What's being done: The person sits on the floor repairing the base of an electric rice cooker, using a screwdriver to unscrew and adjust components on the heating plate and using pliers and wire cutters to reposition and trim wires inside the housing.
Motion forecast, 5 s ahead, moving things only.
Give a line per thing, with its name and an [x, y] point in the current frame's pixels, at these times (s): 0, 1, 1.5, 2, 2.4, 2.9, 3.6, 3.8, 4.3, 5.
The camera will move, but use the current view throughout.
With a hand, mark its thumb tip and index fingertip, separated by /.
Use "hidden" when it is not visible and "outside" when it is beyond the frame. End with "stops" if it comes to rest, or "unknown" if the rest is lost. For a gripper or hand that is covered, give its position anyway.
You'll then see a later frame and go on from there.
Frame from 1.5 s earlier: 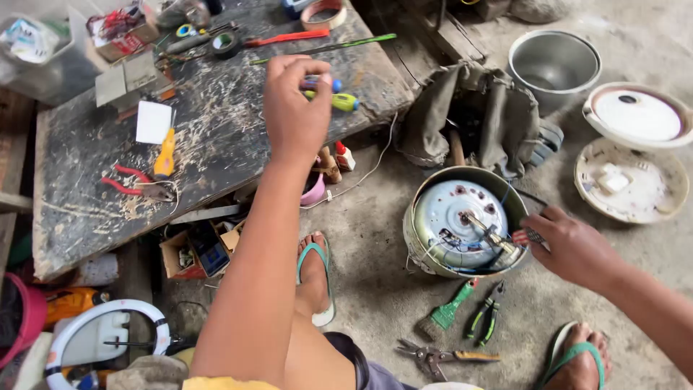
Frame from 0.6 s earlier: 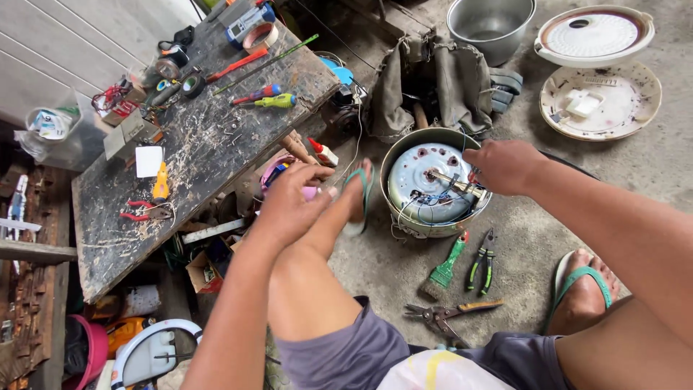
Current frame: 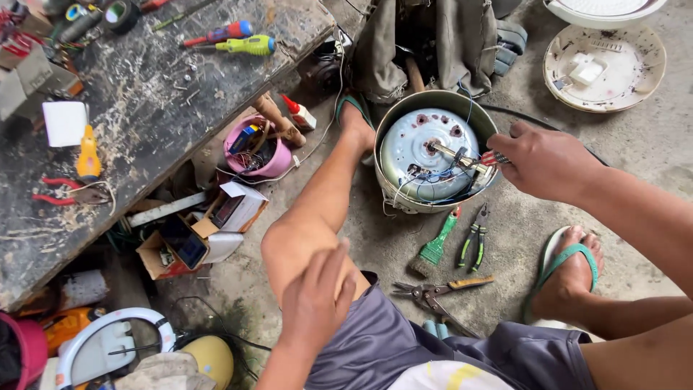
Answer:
stars-and-stripes handled screwdriver: [493, 158] [502, 168] [530, 178] [557, 261] [493, 240] [465, 210] stops
left hand: [350, 274]/[342, 241] [383, 156]/[378, 148] [458, 173]/[445, 167] [454, 169]/[445, 165] [456, 170]/[447, 165] [457, 165]/[444, 167] [459, 164]/[449, 167] [459, 165]/[448, 170] [458, 170]/[448, 173] [452, 172]/[448, 163]
right hand: [504, 167]/[496, 149] [512, 184]/[518, 163] [542, 201]/[556, 185] [577, 296]/[595, 290] [512, 235]/[523, 228] [546, 336]/[561, 327] [521, 177]/[527, 173] [491, 180]/[502, 169] [480, 182]/[486, 165] [488, 173]/[494, 161]

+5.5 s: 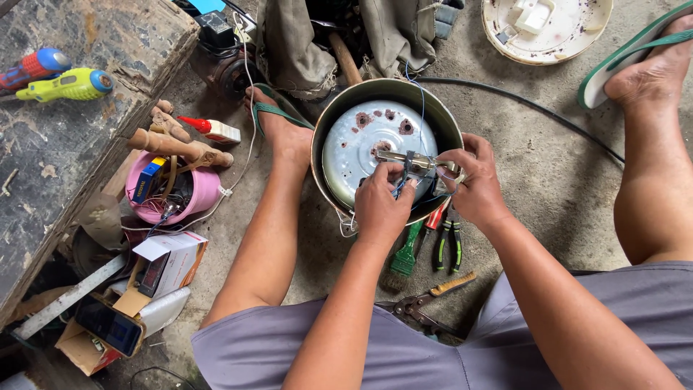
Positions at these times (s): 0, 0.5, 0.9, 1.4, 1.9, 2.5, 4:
left hand: [413, 183]/[401, 171] [405, 193]/[395, 167] [368, 199]/[363, 179] [398, 213]/[382, 186] [404, 233]/[404, 222] [415, 179]/[404, 167] [412, 189]/[412, 172]

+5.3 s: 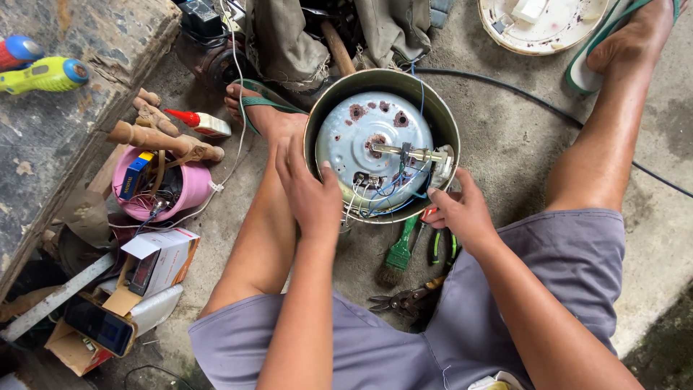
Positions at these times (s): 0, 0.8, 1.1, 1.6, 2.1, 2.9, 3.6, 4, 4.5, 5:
rice cooker body with heating plate: [381, 146] [426, 152] [420, 150] [418, 179] [399, 175] [401, 178] [406, 174] stops
red and blue screwdriver: [14, 52] [14, 52] [14, 52] [14, 52] [14, 52] outside [409, 202] stops
left hand: [325, 166]/[301, 140] [362, 199]/[335, 188] [298, 134]/[311, 134] [251, 84]/[290, 75] [143, 162]/[116, 136] outside [385, 172]/[381, 161] [390, 169]/[393, 161] [389, 166]/[388, 160] [379, 166]/[372, 142]
right hand: [430, 194]/[443, 174] [473, 92]/[441, 67] [458, 80]/[427, 63] [406, 108]/[391, 91] [446, 178]/[456, 151] [446, 214]/[449, 189] [406, 223]/[402, 213] [403, 219]/[404, 205] [402, 211]/[398, 201] [405, 208]/[395, 202]

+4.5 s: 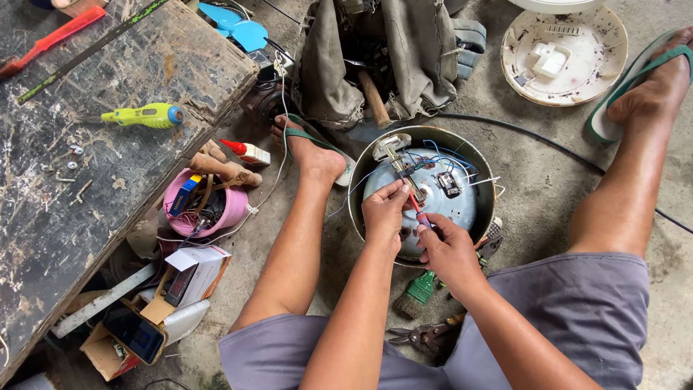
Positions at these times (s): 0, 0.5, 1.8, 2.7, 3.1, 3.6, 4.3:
left hand: [408, 187]/[407, 181] [399, 186]/[393, 165] [406, 181]/[406, 172] stops
right hand: [419, 228]/[415, 220] [422, 225]/[413, 220] [422, 221]/[430, 223] stops

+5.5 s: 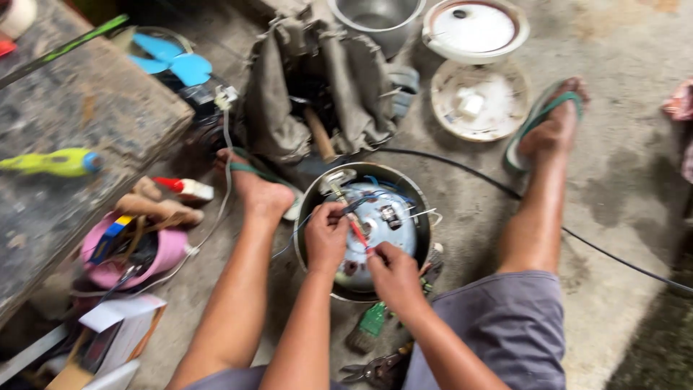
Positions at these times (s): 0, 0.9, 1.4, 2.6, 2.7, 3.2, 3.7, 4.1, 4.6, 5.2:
red and blue screwdriver: [364, 243] [364, 245] [369, 246] [370, 249] [370, 249] [379, 254] [386, 253] stops
left hand: [345, 218]/[344, 208] [346, 217]/[345, 207] [348, 215]/[346, 205] [351, 210]/[353, 221] [350, 211]/[351, 221] [346, 208]/[345, 216] [349, 212]/[349, 215] [355, 216]/[358, 222] [351, 214]/[347, 220] [348, 209]/[345, 205]
right hand: [370, 256]/[374, 256] [365, 255]/[367, 257] [363, 255]/[374, 248] [373, 263]/[374, 244] [374, 263]/[375, 244] [378, 263]/[381, 249] [385, 263]/[390, 249] stops

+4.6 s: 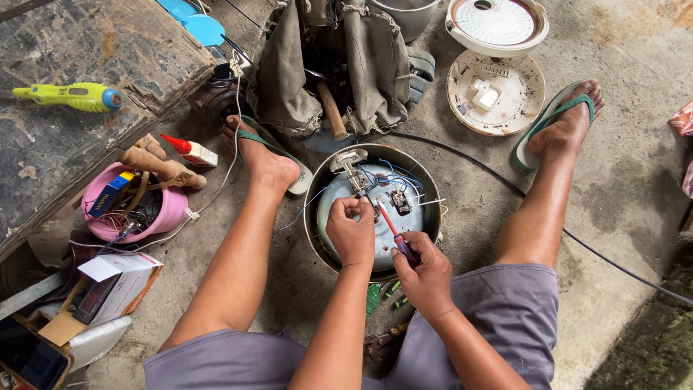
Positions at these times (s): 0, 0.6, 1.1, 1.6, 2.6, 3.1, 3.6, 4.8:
left hand: [364, 200]/[359, 205] [363, 195]/[360, 190] [366, 195]/[361, 193] [371, 155]/[367, 153] [355, 201]/[349, 197] [350, 209]/[344, 210] [351, 213]/[345, 214] [365, 194]/[355, 189]

